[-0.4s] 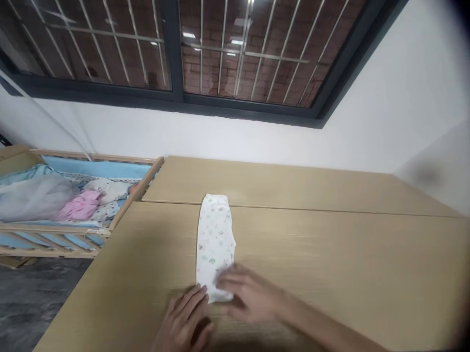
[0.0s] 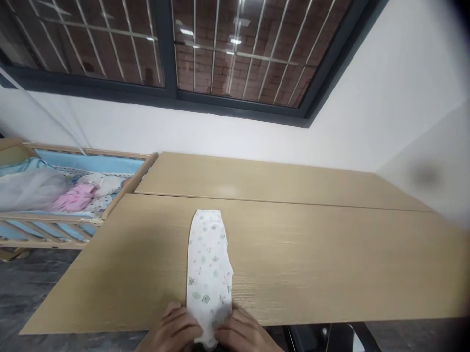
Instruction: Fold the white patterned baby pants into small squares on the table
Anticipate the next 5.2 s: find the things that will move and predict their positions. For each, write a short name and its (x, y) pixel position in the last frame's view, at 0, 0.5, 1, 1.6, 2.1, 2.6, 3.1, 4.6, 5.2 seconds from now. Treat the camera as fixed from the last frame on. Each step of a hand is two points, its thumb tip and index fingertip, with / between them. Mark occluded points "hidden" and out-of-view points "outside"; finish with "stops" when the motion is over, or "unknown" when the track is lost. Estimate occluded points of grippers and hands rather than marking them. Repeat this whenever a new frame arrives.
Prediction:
white patterned baby pants: (209, 271) (210, 237) (209, 230) (210, 233) (212, 227) (214, 228) (219, 222) (216, 220) (189, 255)
left hand: (190, 328)/(203, 331) (200, 211)/(201, 209) (216, 275)/(210, 262) (198, 247)/(201, 250) (201, 220)/(200, 215) (212, 246)/(210, 225) (208, 221)/(209, 218) (215, 242)/(211, 239) (188, 248)/(179, 256)
right hand: (225, 340)/(207, 325) (219, 209)/(217, 207) (198, 259)/(186, 246) (221, 267)/(214, 243) (225, 224)/(225, 214) (227, 235)/(224, 218) (231, 211)/(228, 205) (233, 192)/(231, 185) (194, 240)/(194, 238)

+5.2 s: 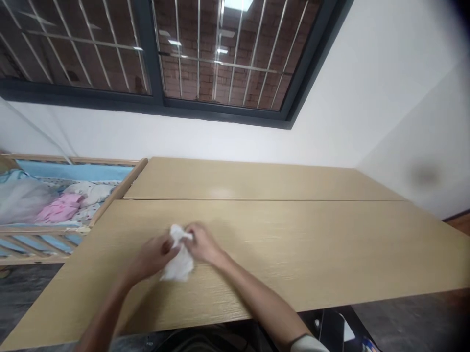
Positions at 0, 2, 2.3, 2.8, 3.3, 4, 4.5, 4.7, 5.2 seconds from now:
white patterned baby pants: (178, 255) (190, 262) (204, 260) (203, 236) stops
right hand: (183, 240)/(183, 238) (220, 221)/(223, 217) (231, 212)/(231, 214) (225, 198)/(225, 197) stops

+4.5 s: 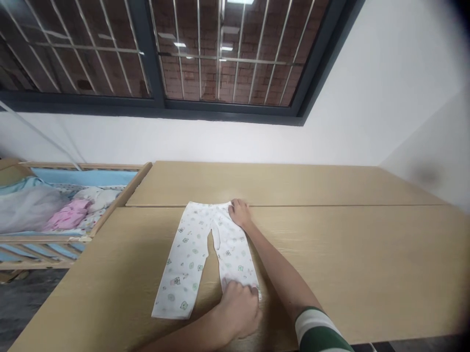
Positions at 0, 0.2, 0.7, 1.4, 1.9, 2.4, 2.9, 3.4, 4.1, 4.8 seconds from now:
white patterned baby pants: (204, 249) (205, 249) (204, 249) (182, 258) (184, 263) (183, 252) (182, 262) (186, 258) (198, 294) (203, 254)
left hand: (259, 306)/(253, 289) (266, 309)/(255, 298) (261, 306)/(254, 300) (186, 305)/(185, 326) (152, 315)/(150, 334) (176, 337)/(178, 321) (177, 336)/(184, 306) (174, 327)/(181, 300) outside (194, 240)/(192, 228)
right hand: (231, 205)/(231, 203) (231, 205)/(231, 203) (231, 206)/(230, 204) (191, 198)/(193, 194) (186, 207)/(185, 202) (140, 331)/(122, 311) (181, 220)/(177, 209) (188, 220)/(183, 208) outside (210, 227)/(207, 220)

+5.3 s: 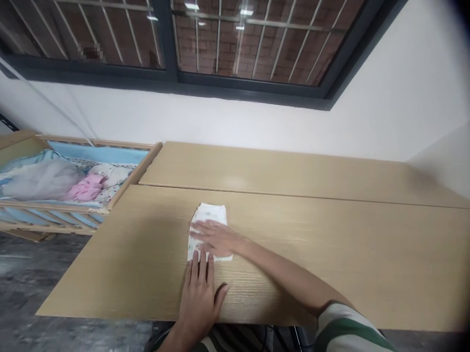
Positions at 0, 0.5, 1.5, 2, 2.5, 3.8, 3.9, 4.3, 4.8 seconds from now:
left hand: (223, 280)/(212, 258) (206, 274)/(207, 256) (197, 223)/(198, 219) (214, 259)/(214, 239) (214, 263)/(213, 249) (210, 246)/(209, 236) (208, 243)/(209, 234) (206, 235)/(208, 232) (206, 235)/(207, 233)
right hand: (200, 248)/(190, 233) (203, 242)/(196, 231) (226, 225)/(221, 224) (226, 218)/(223, 213) (203, 263)/(194, 239) (220, 236)/(217, 215) (222, 240)/(219, 218) (223, 236)/(220, 224) (224, 237)/(221, 223)

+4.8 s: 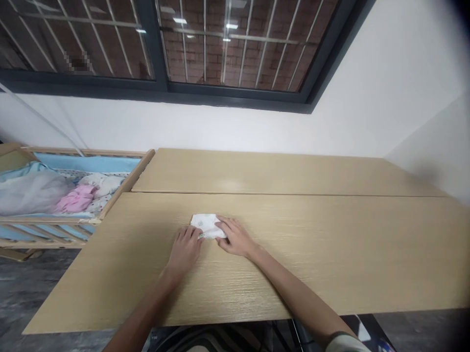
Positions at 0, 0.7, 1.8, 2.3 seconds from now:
left hand: (201, 237)/(202, 235) (200, 237)/(202, 235) (201, 233)/(195, 227) (220, 263)/(217, 253)
right hand: (219, 238)/(215, 225) (219, 236)/(215, 223) (213, 212)/(212, 209) (197, 258)/(182, 241)

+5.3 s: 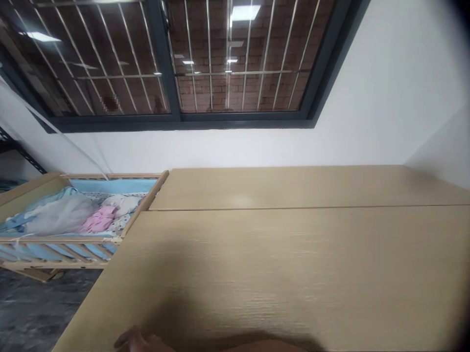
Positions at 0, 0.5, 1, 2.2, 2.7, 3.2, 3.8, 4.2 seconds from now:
white patterned baby pants: hidden hidden (219, 294) (223, 254) (223, 250) (208, 258) (202, 260) (201, 261)

